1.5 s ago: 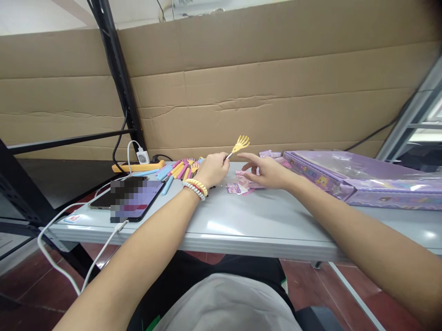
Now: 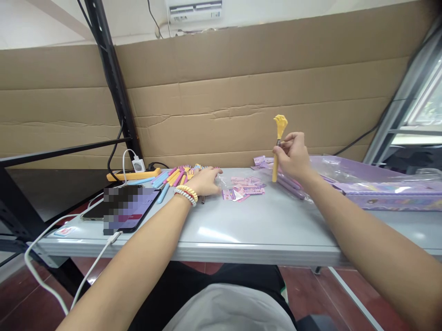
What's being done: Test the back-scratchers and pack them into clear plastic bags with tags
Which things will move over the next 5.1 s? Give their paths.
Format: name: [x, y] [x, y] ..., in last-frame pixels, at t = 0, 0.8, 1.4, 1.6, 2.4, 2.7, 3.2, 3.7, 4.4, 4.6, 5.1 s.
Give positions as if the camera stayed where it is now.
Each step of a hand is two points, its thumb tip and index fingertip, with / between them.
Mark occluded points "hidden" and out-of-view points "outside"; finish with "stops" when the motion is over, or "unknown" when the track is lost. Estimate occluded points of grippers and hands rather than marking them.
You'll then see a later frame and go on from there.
yellow hand-shaped back-scratcher: [278, 148] [277, 161] [274, 153] [271, 153] [249, 164] [249, 164] [249, 169] [248, 169] [242, 169] [240, 168] [231, 168]
clear plastic bag: [229, 181] [241, 174] [234, 157] [230, 153] [204, 141] [210, 152] [215, 159] [198, 149] [198, 146] [194, 140] [196, 138]
left hand: [220, 190]/[223, 174] [212, 181]/[220, 165] [209, 164]/[210, 158] [223, 171]/[218, 182] [225, 160]/[223, 168] [231, 168]/[226, 173] [221, 156]/[219, 164] [227, 161]/[226, 168] [224, 156]/[225, 163] [227, 160]/[226, 166] [229, 162]/[227, 166]
right hand: [275, 148]/[280, 136] [267, 172]/[281, 170] [262, 164]/[278, 160] [255, 161]/[272, 161] [241, 177]/[255, 175] [240, 174]/[255, 175] [241, 172]/[257, 179] [249, 177]/[253, 176] [243, 175]/[245, 173] [242, 175]/[244, 173] [233, 180]/[231, 166]

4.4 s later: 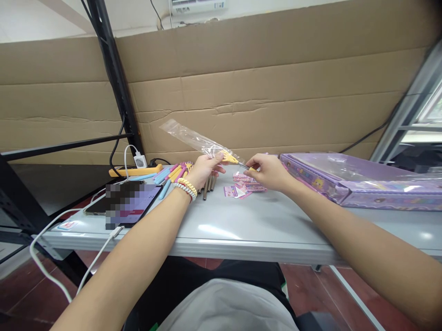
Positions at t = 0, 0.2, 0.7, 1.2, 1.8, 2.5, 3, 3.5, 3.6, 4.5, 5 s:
yellow hand-shaped back-scratcher: [244, 166] [243, 165] [233, 165] [222, 161] [220, 161] [219, 162] [224, 160] [221, 157] [219, 156] [223, 150] [224, 152]
clear plastic bag: [200, 143] [196, 136] [198, 134] [185, 135] [190, 142] [205, 147] [217, 148] [213, 142] [211, 144] [217, 129] [220, 133]
left hand: [226, 153]/[228, 160] [229, 156]/[229, 162] [231, 159]/[229, 162] [213, 148]/[210, 151] [222, 154]/[222, 160] [230, 162]/[227, 169] [241, 180]/[240, 184] [241, 172]/[236, 181] [240, 171]/[235, 178] [245, 179]/[237, 182] [245, 178]/[237, 179]
right hand: [245, 172]/[248, 170] [244, 172]/[246, 170] [236, 177]/[234, 162] [242, 182]/[236, 168] [237, 182]/[234, 170] [238, 190]/[238, 161] [236, 198]/[231, 158] [237, 192]/[235, 150] [236, 192]/[235, 149] [233, 186]/[232, 157] [234, 184]/[230, 155]

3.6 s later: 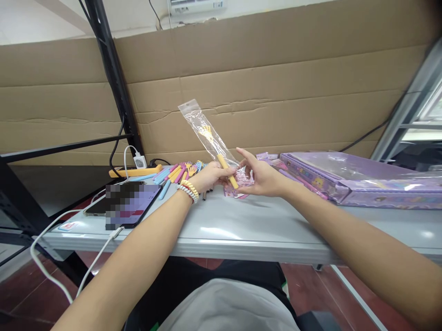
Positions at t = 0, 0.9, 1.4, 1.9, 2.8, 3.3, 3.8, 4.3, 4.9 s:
yellow hand-shaped back-scratcher: [219, 156] [222, 150] [223, 151] [223, 146] [244, 149] [246, 144] [240, 151] [232, 149] [223, 142]
clear plastic bag: [211, 143] [216, 129] [219, 133] [218, 132] [247, 140] [252, 119] [241, 141] [230, 138] [221, 134]
left hand: [239, 170]/[235, 177] [245, 179]/[236, 182] [245, 178]/[237, 178] [243, 164]/[238, 181] [240, 170]/[234, 170] [237, 169]/[234, 161] [243, 169]/[239, 167] [235, 167]/[234, 161] [233, 160]/[230, 151]
right hand: [236, 191]/[235, 148] [233, 186]/[232, 156] [233, 184]/[229, 155] [236, 179]/[232, 156] [234, 183]/[227, 163] [237, 179]/[229, 164] [233, 186]/[227, 163] [232, 184]/[228, 158] [234, 181]/[237, 150]

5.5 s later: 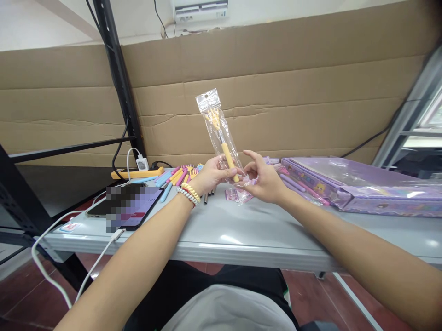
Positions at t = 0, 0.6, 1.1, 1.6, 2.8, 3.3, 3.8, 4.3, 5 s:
yellow hand-shaped back-scratcher: [224, 145] [216, 147] [215, 148] [217, 150] [219, 154] [218, 154] [222, 154] [222, 152] [231, 156]
clear plastic bag: [222, 140] [211, 142] [209, 142] [213, 146] [218, 154] [216, 154] [219, 149] [218, 144] [228, 146]
left hand: [241, 172]/[236, 163] [241, 170]/[237, 166] [243, 172]/[238, 168] [242, 171]/[236, 166] [243, 174]/[238, 172] [241, 172]/[239, 171] [245, 175]/[240, 177] [248, 183]/[242, 177] [248, 191]/[243, 184]
right hand: [236, 183]/[242, 152] [237, 181]/[237, 163] [239, 178]/[239, 171] [238, 186]/[237, 168] [245, 180]/[239, 177] [240, 185]/[235, 181] [238, 186]/[244, 186] [238, 182]/[249, 186] [238, 182]/[246, 185]

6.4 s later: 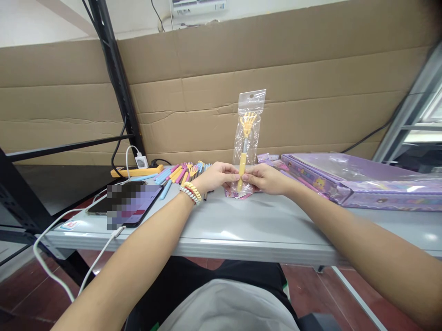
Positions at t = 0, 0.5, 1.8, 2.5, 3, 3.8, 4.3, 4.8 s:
left hand: [245, 178]/[241, 180] [244, 177]/[236, 186] [247, 181]/[235, 189] [240, 179]/[231, 190] [239, 178]/[231, 189] [246, 174]/[239, 189] [241, 181]/[237, 188] [239, 179]/[237, 184]

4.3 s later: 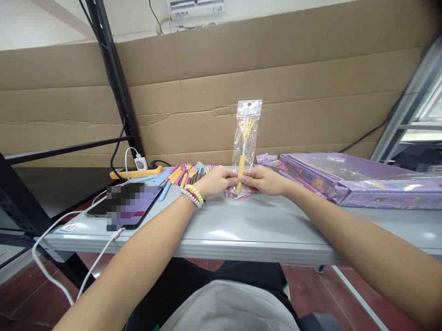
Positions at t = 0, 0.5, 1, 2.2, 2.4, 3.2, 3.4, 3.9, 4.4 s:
yellow hand-shaped back-scratcher: [243, 156] [246, 153] [249, 154] [262, 145] [264, 142] [262, 144] [266, 141] [267, 141] [254, 150]
clear plastic bag: [244, 147] [248, 141] [253, 138] [268, 131] [271, 129] [269, 131] [275, 128] [276, 127] [258, 139]
left hand: [240, 181]/[236, 188] [238, 179]/[236, 185] [240, 181]/[240, 185] [240, 177]/[236, 176] [240, 180]/[239, 176] [241, 176]/[234, 179] [240, 174]/[234, 176] [243, 174]/[227, 173] [246, 174]/[234, 179]
right hand: [238, 178]/[250, 188] [239, 179]/[249, 188] [239, 183]/[244, 191] [243, 167]/[255, 181] [244, 164]/[256, 179] [241, 166]/[254, 180] [242, 164]/[254, 178] [243, 165]/[254, 180] [240, 173]/[251, 187]

